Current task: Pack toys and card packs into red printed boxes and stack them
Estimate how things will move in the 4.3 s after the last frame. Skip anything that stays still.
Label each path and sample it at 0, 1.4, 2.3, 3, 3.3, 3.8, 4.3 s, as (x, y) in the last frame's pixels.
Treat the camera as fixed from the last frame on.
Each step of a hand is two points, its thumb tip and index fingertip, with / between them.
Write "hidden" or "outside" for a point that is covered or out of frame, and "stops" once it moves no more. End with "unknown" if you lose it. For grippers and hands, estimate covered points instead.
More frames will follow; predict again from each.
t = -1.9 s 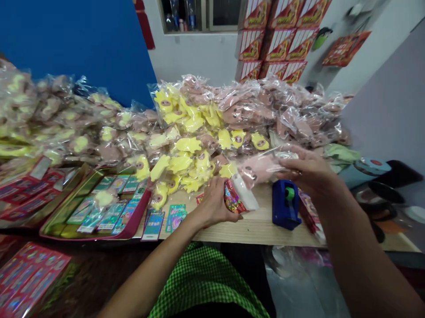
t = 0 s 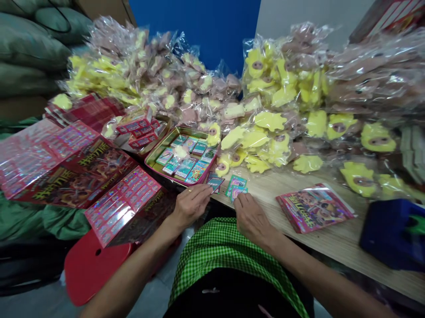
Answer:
red printed box: (315, 208) (343, 204) (327, 196) (326, 193) (326, 196) (393, 218) (402, 223)
teal card with purple border: (214, 183) (407, 194) hidden hidden hidden hidden hidden
teal picture card: (238, 192) (420, 194) hidden hidden hidden hidden hidden
left hand: (207, 195)/(215, 192) (342, 230)/(335, 179) (301, 177)/(301, 172) (314, 197)/(322, 192) (307, 199)/(321, 197) (356, 215)/(370, 214) (363, 219)/(374, 220)
right hand: (243, 209)/(233, 209) outside (348, 198)/(358, 184) (350, 210)/(341, 202) (355, 215)/(331, 202) outside/(410, 257) unknown

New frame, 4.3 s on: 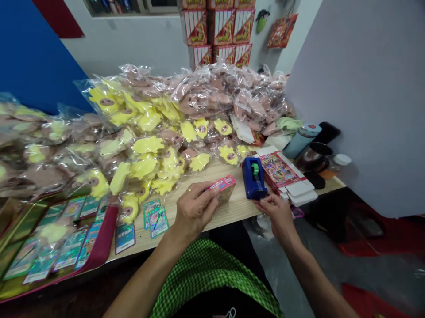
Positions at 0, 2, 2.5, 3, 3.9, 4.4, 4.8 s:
red printed box: (222, 190) outside outside hidden hidden hidden hidden
red printed box: (280, 170) hidden hidden hidden (219, 225) (214, 228) (205, 243)
left hand: (216, 196)/(220, 193) outside (134, 202)/(133, 196) (224, 211)/(218, 201) (227, 241)/(220, 219) (194, 228)/(181, 206) (180, 220)/(186, 221)

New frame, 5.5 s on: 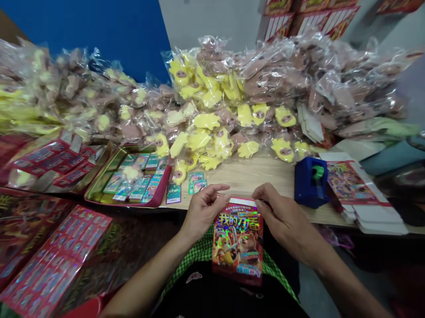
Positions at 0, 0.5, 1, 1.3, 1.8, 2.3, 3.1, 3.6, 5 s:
red printed box: (238, 242) (233, 247) (246, 199) (263, 178) (274, 184) (275, 180) (277, 180) (280, 185) (277, 182)
left hand: (232, 196)/(230, 191) (226, 203)/(231, 203) (232, 185)/(239, 181) (255, 179)/(262, 176) (266, 193)/(275, 190) (267, 190)/(271, 188) (267, 190)/(269, 191) (270, 195)/(280, 189) (267, 192)/(265, 195)
right hand: (254, 200)/(256, 207) (250, 207)/(255, 217) (302, 197)/(294, 187) (323, 195)/(319, 196) (320, 190)/(325, 197) (323, 208)/(327, 216) (286, 187)/(290, 198) (278, 190)/(283, 202) (289, 188)/(290, 203)

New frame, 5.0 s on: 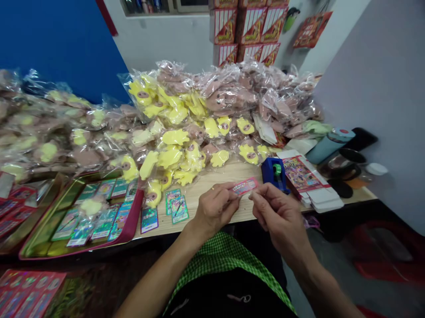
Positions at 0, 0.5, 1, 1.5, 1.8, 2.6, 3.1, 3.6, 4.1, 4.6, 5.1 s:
red printed box: (244, 187) (247, 187) (247, 186) (220, 193) (253, 211) (216, 197) (220, 207) (236, 190) (224, 196) stops
bagged yellow toy: (249, 154) (249, 154) (249, 154) (249, 154) (244, 149) (252, 193) (233, 210) hidden hidden hidden hidden
teal card with purple border: (149, 219) (149, 219) (149, 219) (149, 219) (149, 219) (149, 219) (149, 219) (149, 219) (153, 218) (137, 212) (215, 180)
teal picture card: (179, 209) (179, 209) (179, 209) (179, 209) (179, 209) (179, 209) (179, 209) (179, 209) (175, 212) (202, 194) (234, 174)
left hand: (237, 198)/(236, 202) (239, 198)/(245, 193) (247, 193)/(244, 192) (201, 186)/(199, 180) (227, 216)/(230, 194) (213, 221)/(213, 182) (224, 233)/(217, 187) (247, 218)/(224, 193) (154, 243)/(158, 224) (137, 228)/(142, 222) (208, 184)/(203, 189)
right hand: (250, 193)/(255, 206) (243, 195)/(248, 207) (243, 193)/(245, 206) (251, 171)/(250, 161) (245, 164)/(244, 150) (273, 198)/(250, 203) (256, 214)/(237, 208) unknown

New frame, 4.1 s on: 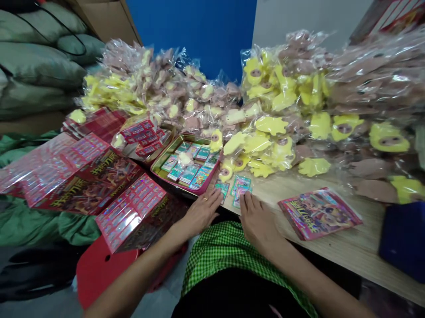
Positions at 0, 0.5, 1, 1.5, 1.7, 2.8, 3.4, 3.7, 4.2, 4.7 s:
red printed box: (319, 213) (319, 213) (319, 213) (331, 211) (338, 213) (310, 202) (317, 204) (304, 199) (350, 203) (353, 208)
teal card with purple border: (221, 190) (219, 179) (319, 191) outside outside hidden hidden hidden hidden hidden
teal picture card: (240, 196) (282, 196) (351, 196) outside outside hidden hidden hidden hidden hidden
left hand: (215, 210)/(223, 197) (215, 192)/(219, 189) (307, 191)/(291, 192) (341, 237)/(328, 195) (342, 240)/(335, 189) (294, 183)/(300, 178) (307, 193)/(315, 189) (304, 206)/(313, 200) (349, 205)/(360, 205) (355, 211)/(367, 211)
right hand: (246, 213)/(242, 196) (264, 199)/(256, 195) (364, 200)/(351, 205) outside outside (350, 205)/(353, 192) (348, 206)/(339, 205) (350, 220)/(327, 211) outside unknown

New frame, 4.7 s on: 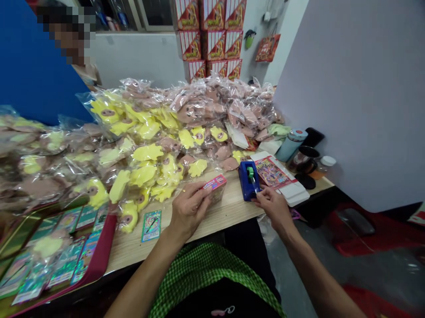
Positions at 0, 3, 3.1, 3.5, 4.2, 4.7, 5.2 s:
red printed box: (214, 189) outside outside outside hidden hidden hidden
red printed box: (273, 173) hidden hidden hidden (211, 243) (209, 254) (212, 262)

